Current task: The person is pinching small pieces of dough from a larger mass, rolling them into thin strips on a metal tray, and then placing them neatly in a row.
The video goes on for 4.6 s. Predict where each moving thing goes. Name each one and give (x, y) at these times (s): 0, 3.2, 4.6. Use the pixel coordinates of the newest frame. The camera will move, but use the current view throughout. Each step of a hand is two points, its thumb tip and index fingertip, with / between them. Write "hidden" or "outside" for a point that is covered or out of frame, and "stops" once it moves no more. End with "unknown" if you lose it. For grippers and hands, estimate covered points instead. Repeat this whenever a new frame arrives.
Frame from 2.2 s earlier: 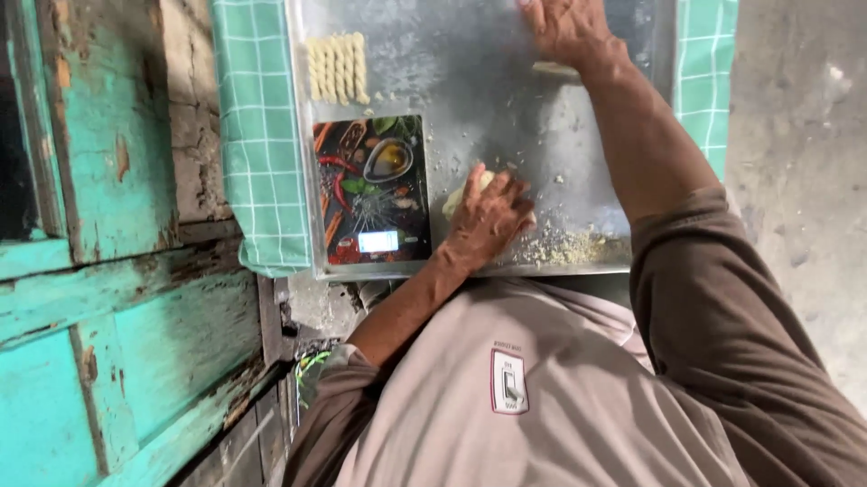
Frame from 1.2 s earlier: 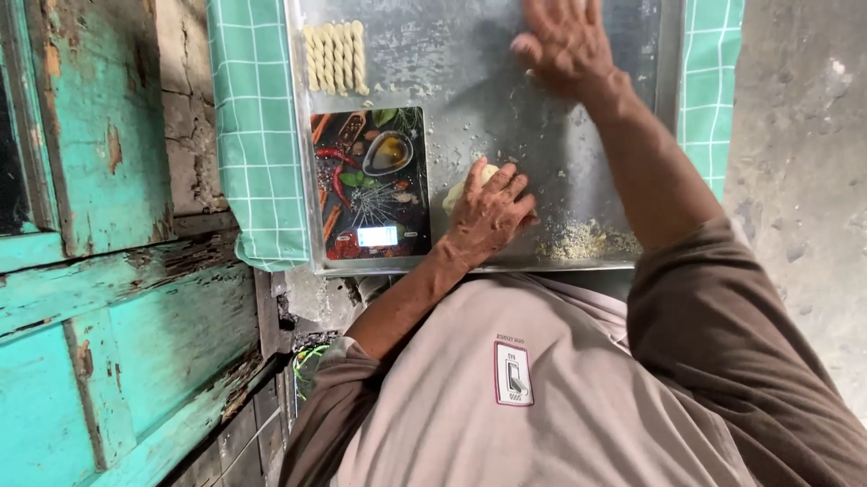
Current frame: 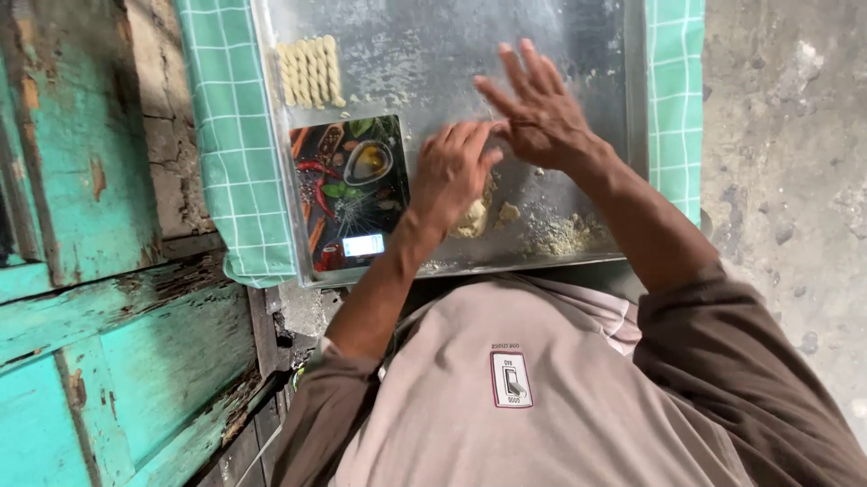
thin dough strip: hidden (517, 94) (536, 98)
left hand: (498, 155)/(495, 126) (493, 173)/(487, 129) (444, 196)/(457, 162)
right hand: (488, 130)/(474, 75) (536, 30)/outside (465, 138)/(487, 82)

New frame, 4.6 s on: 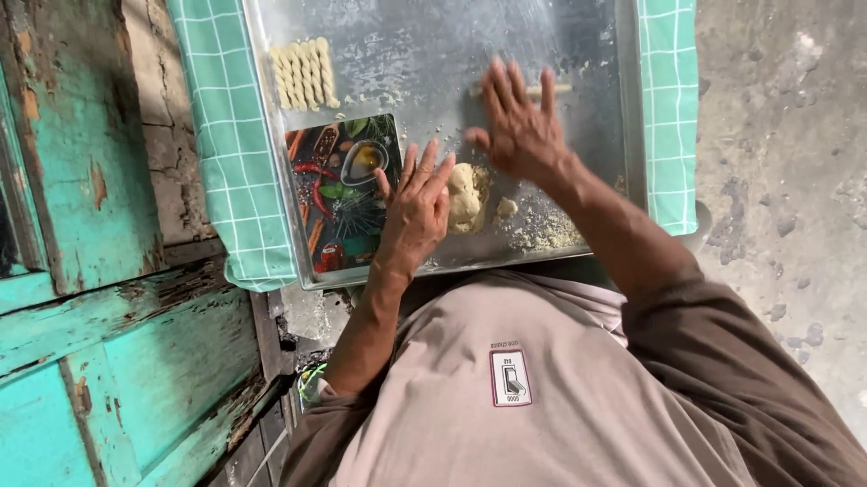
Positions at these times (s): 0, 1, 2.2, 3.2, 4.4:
thin dough strip: (531, 91) (527, 98) (527, 117) (521, 157) (491, 179)
left hand: (442, 191)/(453, 156) (503, 143)/(502, 95) (499, 173)/(507, 128) (496, 176)/(510, 165) (468, 176)/(472, 164)
right hand: (461, 133)/(481, 76) (519, 120)/(550, 71) (514, 170)/(526, 121) (539, 147)/(527, 140) (493, 201)/(493, 165)

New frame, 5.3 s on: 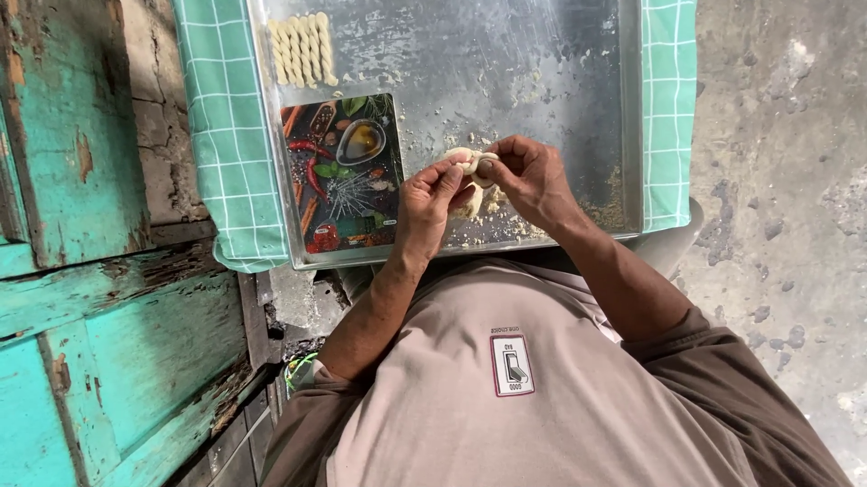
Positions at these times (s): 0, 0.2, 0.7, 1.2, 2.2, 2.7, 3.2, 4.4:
thin dough strip: (469, 162) (467, 164) (470, 164) (462, 166) (454, 169) (449, 168) (449, 168) (461, 169)
left hand: (459, 168)/(463, 155) (468, 173)/(460, 159) (462, 168)/(454, 157) (460, 171)/(445, 152) (459, 170)/(426, 145) (458, 174)/(418, 146) (458, 173)/(414, 144) (437, 173)/(438, 158)
right hand: (481, 163)/(481, 157) (477, 168)/(480, 155) (477, 174)/(478, 171) (479, 165)/(484, 160) (476, 175)/(481, 171) (464, 180)/(476, 170) (474, 179)/(476, 174) (483, 165)/(480, 156)

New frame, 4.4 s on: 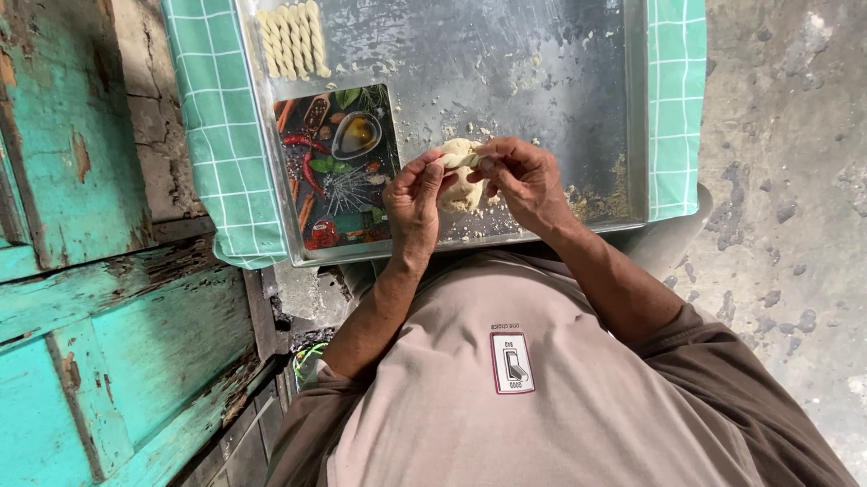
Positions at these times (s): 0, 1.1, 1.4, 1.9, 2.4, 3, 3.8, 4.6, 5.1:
thin dough strip: (459, 161) (465, 164) (467, 167) (446, 152) (358, 62) (310, 22) stops
left hand: (435, 166)/(435, 150) (429, 167)/(437, 156) (442, 182)/(452, 178) (430, 175)/(430, 167) (356, 100)/(352, 92) (334, 70)/(323, 65) (323, 83)/(327, 80) (309, 86)/(315, 76) (311, 96)/(323, 71)
right hand: (482, 157)/(478, 148) (480, 156)/(481, 145) (478, 156)/(477, 147) (461, 124)/(464, 130) (365, 19)/(374, 38) outside outside (355, 70)/(323, 71) outside

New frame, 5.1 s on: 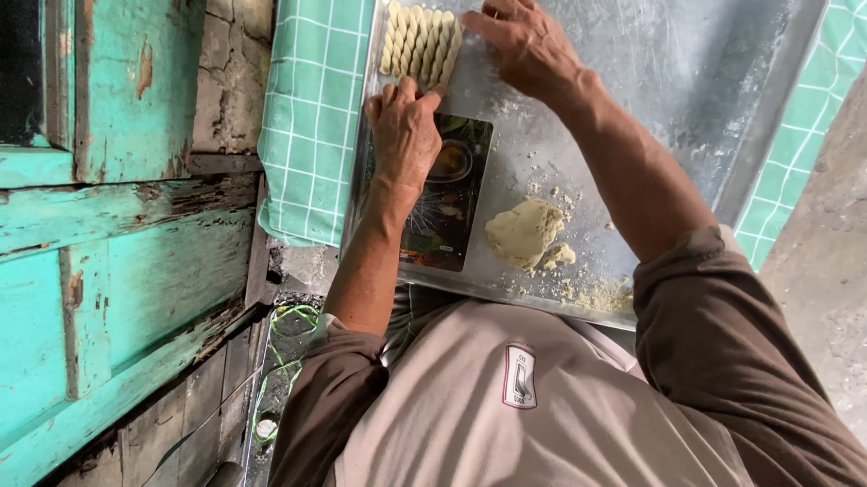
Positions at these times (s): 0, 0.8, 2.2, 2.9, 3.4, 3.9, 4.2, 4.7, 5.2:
small dough piece: hidden hidden hidden (572, 212) (574, 249) (521, 232) (504, 220) (477, 201) (451, 182)
small dough scrap: (558, 254) (558, 254) (558, 254) (558, 254) (558, 254) (558, 254) (564, 251) (576, 235) (585, 232)
left hand: (421, 111)/(442, 91) (425, 118)/(441, 87) (517, 257)/(532, 228) (531, 260)/(531, 218) (578, 263)/(582, 229) (522, 241)/(525, 205) (544, 262)/(550, 256) (474, 211)/(483, 202) (445, 217)/(451, 199)

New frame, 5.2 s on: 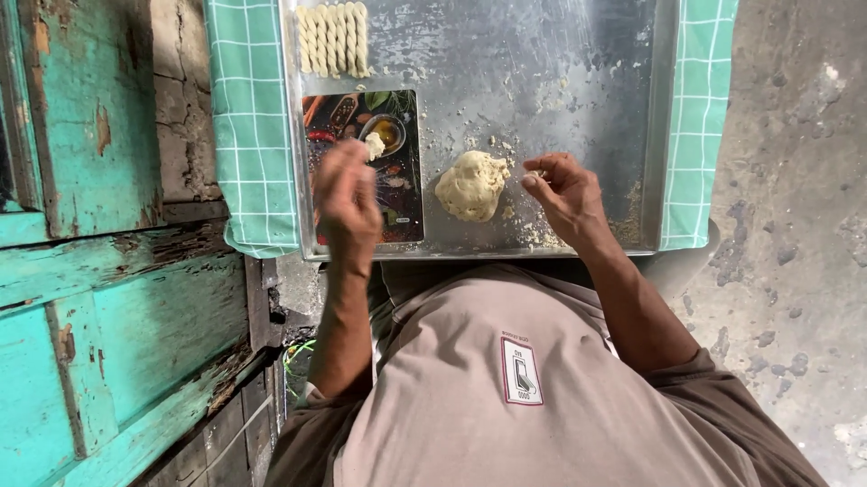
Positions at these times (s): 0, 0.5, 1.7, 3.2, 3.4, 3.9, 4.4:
small dough piece: (374, 145) (374, 145) (374, 145) (454, 167) (470, 171) (513, 181) (521, 193)
small dough scrap: (532, 176) (513, 196) (504, 204) hidden hidden hidden hidden
left hand: (369, 172)/(374, 156) (513, 211)/(514, 184) (503, 210)/(509, 199) (455, 173)/(451, 169) (495, 193)/(495, 184) (513, 189)/(508, 180) (515, 181)/(518, 194)
right hand: (534, 177)/(530, 163) (513, 196)/(511, 190) (501, 205)/(505, 194) (490, 193)/(490, 174) (489, 198)/(491, 176) (521, 183)/(521, 171) (507, 198)/(511, 173)

